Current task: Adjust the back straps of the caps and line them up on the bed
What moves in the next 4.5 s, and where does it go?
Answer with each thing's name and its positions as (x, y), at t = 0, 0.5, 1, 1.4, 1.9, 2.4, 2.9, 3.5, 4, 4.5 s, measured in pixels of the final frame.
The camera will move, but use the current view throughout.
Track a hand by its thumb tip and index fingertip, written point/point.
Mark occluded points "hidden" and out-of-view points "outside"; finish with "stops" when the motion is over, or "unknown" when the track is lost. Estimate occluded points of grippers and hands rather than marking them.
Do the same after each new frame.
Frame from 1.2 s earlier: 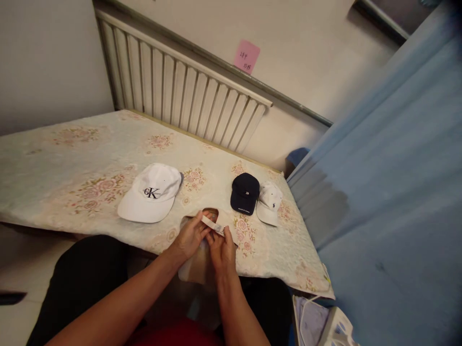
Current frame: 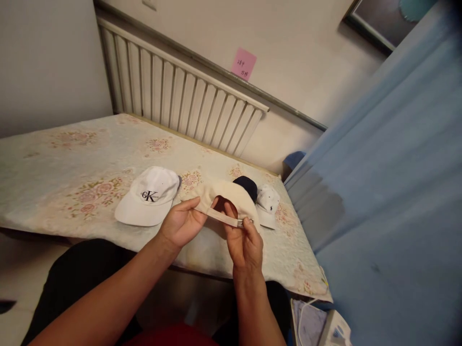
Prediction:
beige baseball cap: (225, 208) (219, 213) (220, 212) (222, 211) (227, 211) (231, 210) (233, 217) (223, 219) (221, 221) (223, 223)
left hand: (200, 198)/(206, 182) (189, 204)/(199, 195) (202, 211)/(211, 206) (196, 207)/(204, 198) (209, 207)/(215, 199) (206, 205)/(214, 199) (215, 215)/(223, 208) (207, 212)/(213, 204) (207, 214)/(214, 207) (217, 221)/(222, 212)
right hand: (244, 217)/(243, 204) (249, 221)/(242, 215) (238, 222)/(232, 213) (250, 222)/(245, 215) (250, 220)/(247, 213) (263, 221)/(255, 215) (233, 223)/(233, 216) (244, 224)/(246, 214) (240, 225)/(241, 215) (230, 228)/(235, 221)

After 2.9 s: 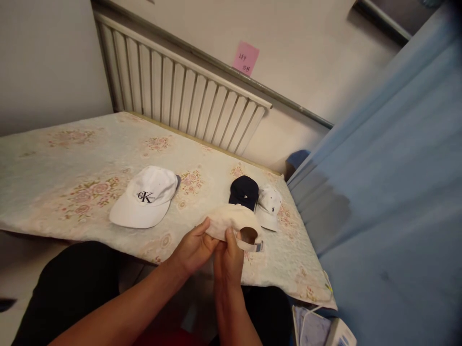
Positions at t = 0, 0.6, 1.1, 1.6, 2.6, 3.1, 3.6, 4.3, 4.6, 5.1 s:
beige baseball cap: (231, 221) (220, 223) (218, 225) (220, 228) (220, 224) (218, 227) (212, 237) (208, 220) (209, 221) (219, 231)
left hand: (212, 219)/(221, 211) (203, 216)/(211, 207) (204, 217)/(211, 209) (213, 225)/(220, 215) (185, 212)/(199, 205) (190, 218)/(203, 214) (198, 221)/(213, 223) (198, 218)/(205, 209) (192, 214)/(200, 207) unknown
right hand: (231, 228)/(231, 221) (242, 230)/(245, 218) (238, 231)/(240, 219) (228, 233)/(234, 224) (243, 231)/(243, 218) (238, 233)/(231, 227) (239, 236)/(227, 232) (224, 242)/(227, 227) (236, 242)/(235, 230) (224, 240)/(219, 229)

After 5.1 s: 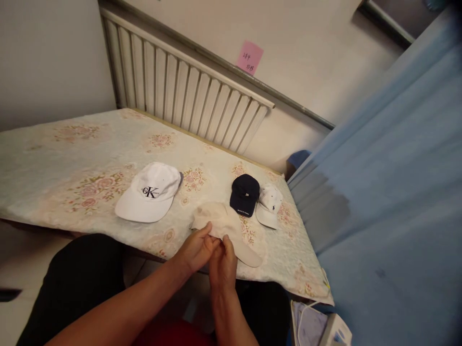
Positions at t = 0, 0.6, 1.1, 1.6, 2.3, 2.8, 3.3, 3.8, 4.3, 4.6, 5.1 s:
beige baseball cap: (222, 226) (223, 227) (226, 227) (225, 228) (225, 232) (220, 232) (218, 234) (214, 233) (215, 233) (217, 232) (219, 232)
right hand: (227, 234)/(222, 224) (235, 230)/(230, 220) (237, 230)/(234, 220) (238, 231)/(235, 221) (238, 232)/(232, 223) (233, 231)/(227, 224) (231, 229)/(227, 225) (239, 231)/(238, 224) (237, 229)/(232, 223) (241, 231)/(237, 224) (229, 231)/(231, 220)

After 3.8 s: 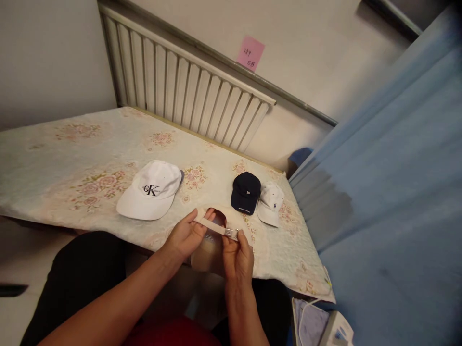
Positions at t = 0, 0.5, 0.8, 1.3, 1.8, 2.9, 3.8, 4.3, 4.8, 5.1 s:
beige baseball cap: (214, 231) (216, 231) (218, 229) (220, 229) (220, 229) (218, 230) (216, 223) (216, 225) (219, 225) (215, 217)
left hand: (198, 211)/(206, 208) (205, 215)/(214, 211) (198, 207)/(205, 199) (217, 221)/(222, 213) (221, 225)/(224, 218) (208, 218)/(214, 210) (205, 211)/(212, 203) (210, 218)/(216, 209) (215, 221)/(220, 210) (209, 218)/(212, 204)
right hand: (240, 228)/(239, 222) (238, 227)/(233, 221) (242, 228)/(237, 222) (230, 229)/(232, 217) (231, 226)/(232, 219) (236, 229)/(235, 226) (237, 229)/(242, 217) (234, 231)/(236, 218) (229, 231)/(237, 219) (235, 228)/(238, 216)

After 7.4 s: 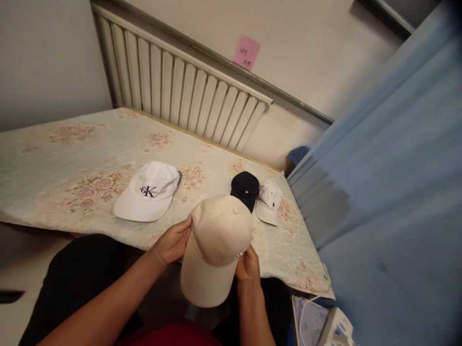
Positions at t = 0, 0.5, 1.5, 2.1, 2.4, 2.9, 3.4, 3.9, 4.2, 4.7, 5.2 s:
beige baseball cap: (217, 244) (215, 247) (215, 258) (215, 251) (217, 244) (215, 197) (219, 168) (216, 180) (216, 183) stops
left hand: (195, 219)/(209, 218) (193, 221)/(206, 218) (189, 226)/(205, 218) (177, 223)/(201, 226) (195, 263)/(206, 245) (203, 212)/(207, 200) (212, 179)/(213, 171) (210, 187)/(209, 180) (210, 189)/(210, 184) (207, 189)/(205, 188) (209, 201)/(203, 191)
right hand: (241, 239)/(240, 232) (248, 236)/(243, 230) (247, 245)/(243, 234) (247, 236)/(245, 228) (248, 231)/(246, 227) (242, 232)/(240, 232) (238, 234)/(235, 234) stops

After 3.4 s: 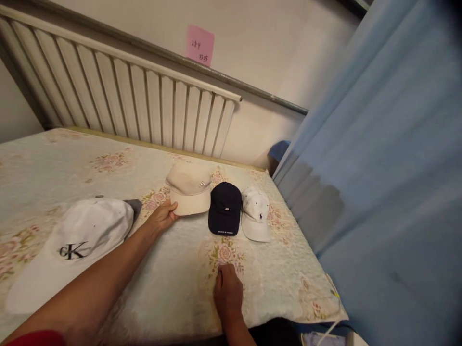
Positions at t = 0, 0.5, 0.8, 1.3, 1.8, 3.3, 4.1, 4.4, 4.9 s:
beige baseball cap: (189, 186) (188, 202) (189, 206) stops
left hand: (179, 205)/(181, 194) (178, 215)/(178, 205) (178, 220)/(179, 210) (176, 219)/(175, 216) (180, 234)/(171, 221) (152, 276)/(157, 261) (70, 308)/(68, 312) stops

